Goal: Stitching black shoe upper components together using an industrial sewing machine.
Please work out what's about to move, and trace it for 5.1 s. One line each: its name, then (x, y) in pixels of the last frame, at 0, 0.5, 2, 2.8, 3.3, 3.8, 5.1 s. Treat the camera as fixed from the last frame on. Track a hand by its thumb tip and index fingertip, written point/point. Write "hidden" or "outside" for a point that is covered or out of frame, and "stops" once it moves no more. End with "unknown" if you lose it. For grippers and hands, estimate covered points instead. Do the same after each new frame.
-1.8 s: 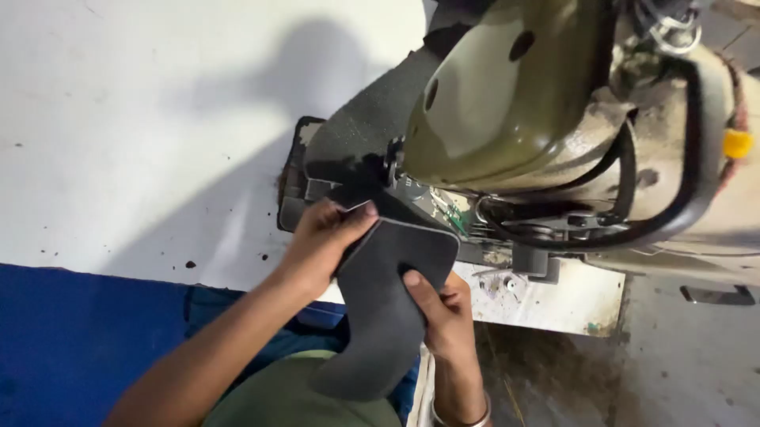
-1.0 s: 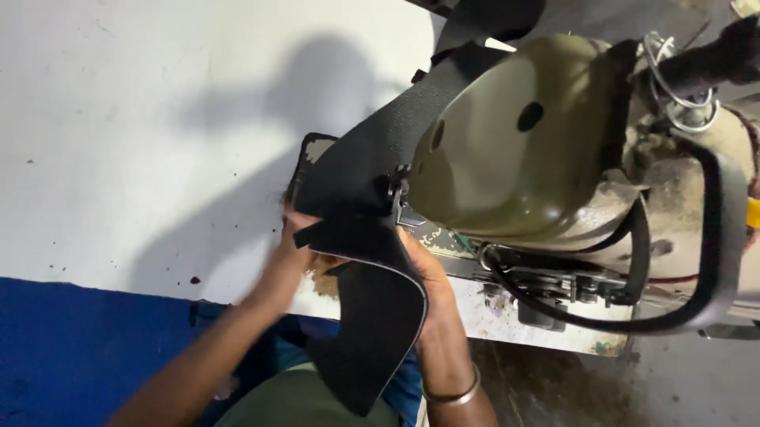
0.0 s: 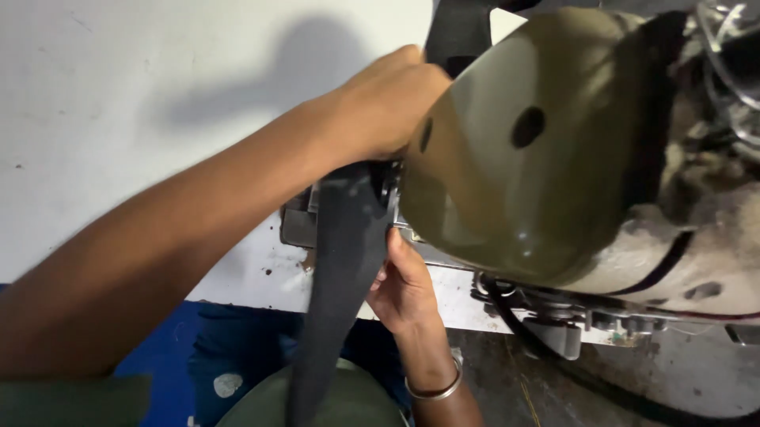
black shoe upper piece: (354, 213) (379, 185) (329, 150) stops
stack of black shoe uppers: hidden hidden (14, 81) (14, 81) (29, 74) (5, 59) (13, 92)
left hand: (433, 123)/(446, 115) (406, 211)/(370, 129) (237, 279)/(237, 262) outside outside outside (272, 371)/(274, 357)
right hand: (400, 235)/(385, 244) (425, 252)/(415, 266) unknown

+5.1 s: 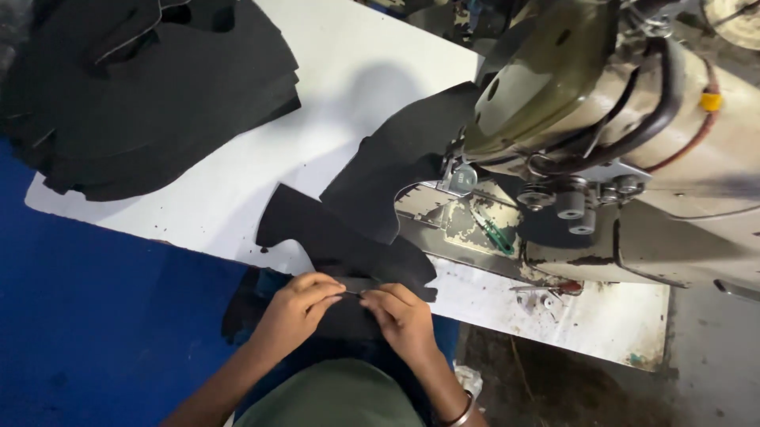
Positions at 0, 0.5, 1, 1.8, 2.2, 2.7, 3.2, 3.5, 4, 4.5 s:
black shoe upper piece: (350, 261) (332, 278) (318, 291) (396, 301) (398, 214) (389, 183) (401, 169) (401, 186) (422, 199) (406, 192)
left hand: (336, 301)/(340, 288) (335, 318)/(328, 300) (325, 338)/(319, 327) (403, 276)/(395, 260) (434, 194)/(430, 156) (421, 162)/(422, 116) (378, 137)/(365, 117) (415, 228)/(414, 209) (428, 218)/(425, 215) (416, 217)/(417, 209)
right hand: (369, 306)/(366, 292) (352, 299)/(361, 303) (346, 332)/(348, 318) (419, 299)/(416, 281) (437, 225)/(425, 207) (427, 201)/(439, 207) (435, 232)/(445, 210) (419, 272)/(438, 243) (439, 257)/(451, 237) (444, 278)/(440, 244)

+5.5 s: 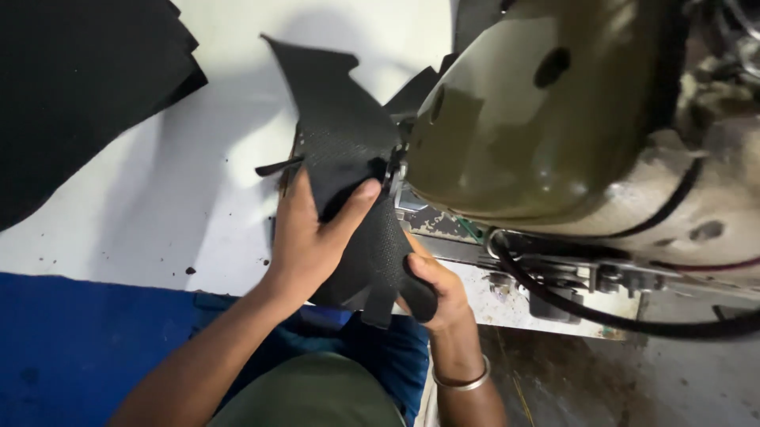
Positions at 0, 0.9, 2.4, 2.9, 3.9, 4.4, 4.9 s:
black shoe upper piece: (354, 178) (376, 209) (364, 218) (370, 190) (375, 149) (359, 142) (326, 144)
left hand: (375, 190)/(356, 163) (362, 219)/(370, 204) (372, 137)/(373, 117) (429, 116)/(434, 102) (393, 157)/(387, 107) (380, 120)/(374, 68) (223, 207)/(228, 198)
right hand: (419, 258)/(378, 224) (401, 284)/(394, 272) (408, 214)/(373, 214) (410, 213)/(392, 225) (403, 223)/(398, 205) (653, 288)/(696, 304) (476, 134)/(484, 122)

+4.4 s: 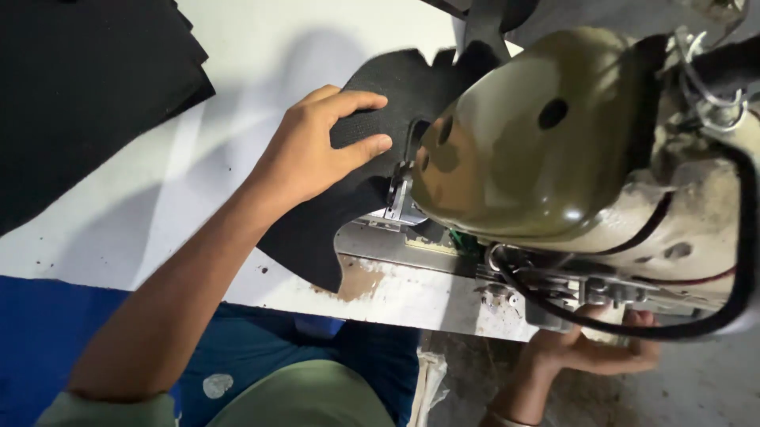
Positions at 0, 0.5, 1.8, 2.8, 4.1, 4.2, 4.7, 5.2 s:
black shoe upper piece: (362, 166) (332, 166) stops
black shoe upper piece: hidden hidden (280, 325) (268, 318) (268, 346) (282, 348) (351, 275) (341, 228)
left hand: (382, 148)/(379, 102) (226, 221)/(231, 213) (266, 352)/(232, 310) (276, 349)/(260, 347) (276, 394)/(274, 385) (280, 392)/(279, 382) (393, 253)/(379, 206) (382, 200)/(376, 142)
right hand: (619, 307)/(656, 322) (461, 162)/(468, 152) (337, 311)/(351, 279) (296, 357)/(304, 346) (316, 378)/(312, 369) (330, 373)/(328, 361) (401, 281)/(396, 245) (389, 241)/(381, 232)

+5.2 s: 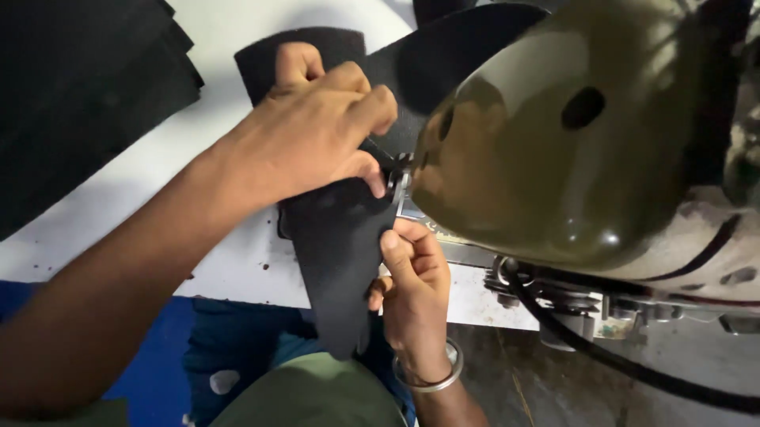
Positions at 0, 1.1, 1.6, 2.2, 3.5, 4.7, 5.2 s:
black shoe upper piece: (338, 225) (381, 197) (376, 212) (364, 208) (371, 213) (378, 229) (379, 228)
left hand: (384, 193)/(375, 125) (401, 257)/(411, 249) (358, 218)/(391, 207) (385, 262)/(383, 227) (393, 149)/(402, 146) (391, 270)/(387, 266) (399, 183)/(363, 151)
right hand: (395, 238)/(387, 226) (420, 318)/(427, 294) (455, 332)/(449, 283) (422, 324)/(405, 263) (377, 298)/(404, 243) (437, 241)/(413, 231) (426, 227)/(380, 210)

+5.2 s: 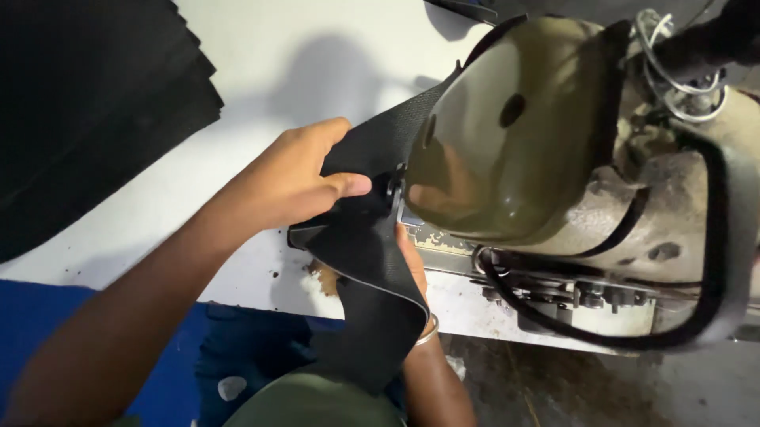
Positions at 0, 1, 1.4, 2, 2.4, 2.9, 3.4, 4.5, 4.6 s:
stack of black shoe uppers: (89, 101) (89, 101) (89, 101) (89, 101) (89, 101) (89, 101) outside outside outside
black shoe upper piece: (362, 231) (353, 217) (358, 193) (356, 186) (348, 181) (320, 171) stops
left hand: (369, 183)/(338, 156) (476, 108)/(487, 78) (374, 213)/(359, 168) (372, 181)/(365, 134) (365, 149)/(356, 103) (159, 197)/(154, 183) outside (277, 336)/(278, 315) (274, 332)/(276, 315)
right hand: (398, 225)/(357, 210) (401, 230)/(398, 242) (393, 233)/(386, 236) (397, 241)/(395, 240) (635, 317)/(692, 329) (426, 193)/(437, 180) (434, 189)/(442, 181) (307, 332)/(294, 314) (312, 328)/(297, 317)

